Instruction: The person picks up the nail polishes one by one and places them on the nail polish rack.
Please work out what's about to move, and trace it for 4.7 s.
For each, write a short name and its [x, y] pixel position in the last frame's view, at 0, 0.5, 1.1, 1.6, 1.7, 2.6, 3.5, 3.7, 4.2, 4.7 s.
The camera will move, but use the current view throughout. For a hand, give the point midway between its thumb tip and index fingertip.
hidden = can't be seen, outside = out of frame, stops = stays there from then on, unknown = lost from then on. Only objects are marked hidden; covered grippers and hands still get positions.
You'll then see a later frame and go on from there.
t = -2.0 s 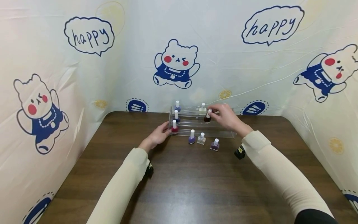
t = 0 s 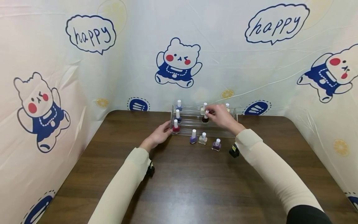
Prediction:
right hand: [200, 113] [199, 113] [199, 112] [201, 112] [202, 113] [207, 118] [209, 123] [210, 124] [210, 130] [211, 134]

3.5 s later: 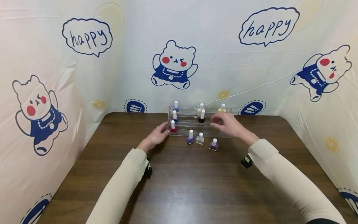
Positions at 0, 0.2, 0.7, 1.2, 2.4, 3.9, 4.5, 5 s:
square dark purple nail polish bottle: [214, 145] [214, 145] [214, 145] [214, 145] [213, 145] [216, 139] [217, 136] [218, 135]
right hand: [206, 123] [206, 124] [206, 130] [208, 134] [208, 141] [212, 134] [213, 132] [214, 130]

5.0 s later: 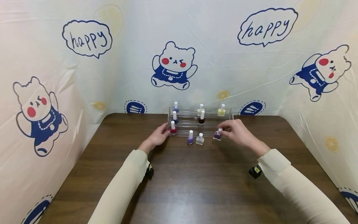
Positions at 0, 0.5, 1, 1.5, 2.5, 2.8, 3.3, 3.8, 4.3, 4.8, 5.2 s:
square dark purple nail polish bottle: [218, 135] [221, 131] [223, 129] [223, 127] [224, 124] [224, 122] [224, 121] stops
right hand: [213, 131] [217, 127] [218, 125] [219, 122] [219, 119] [220, 118] [219, 117] stops

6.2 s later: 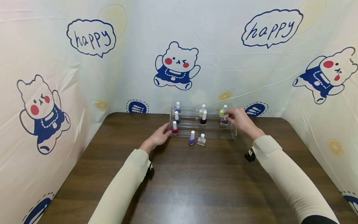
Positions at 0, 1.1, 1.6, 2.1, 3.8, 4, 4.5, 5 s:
right hand: [220, 116] [219, 118] [219, 117] [221, 117] [212, 130] [209, 131] [204, 133] [199, 135]

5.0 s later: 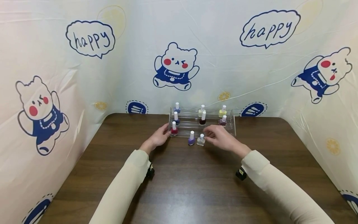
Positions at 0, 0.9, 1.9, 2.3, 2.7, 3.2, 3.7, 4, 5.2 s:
clear nail polish bottle: [201, 141] [200, 140] [201, 141] [201, 140] [202, 139] [203, 137] [204, 134] [204, 134] [205, 129]
right hand: [199, 135] [195, 136] [195, 136] [195, 136] [196, 135] [197, 133] [198, 130] [199, 129] [199, 125]

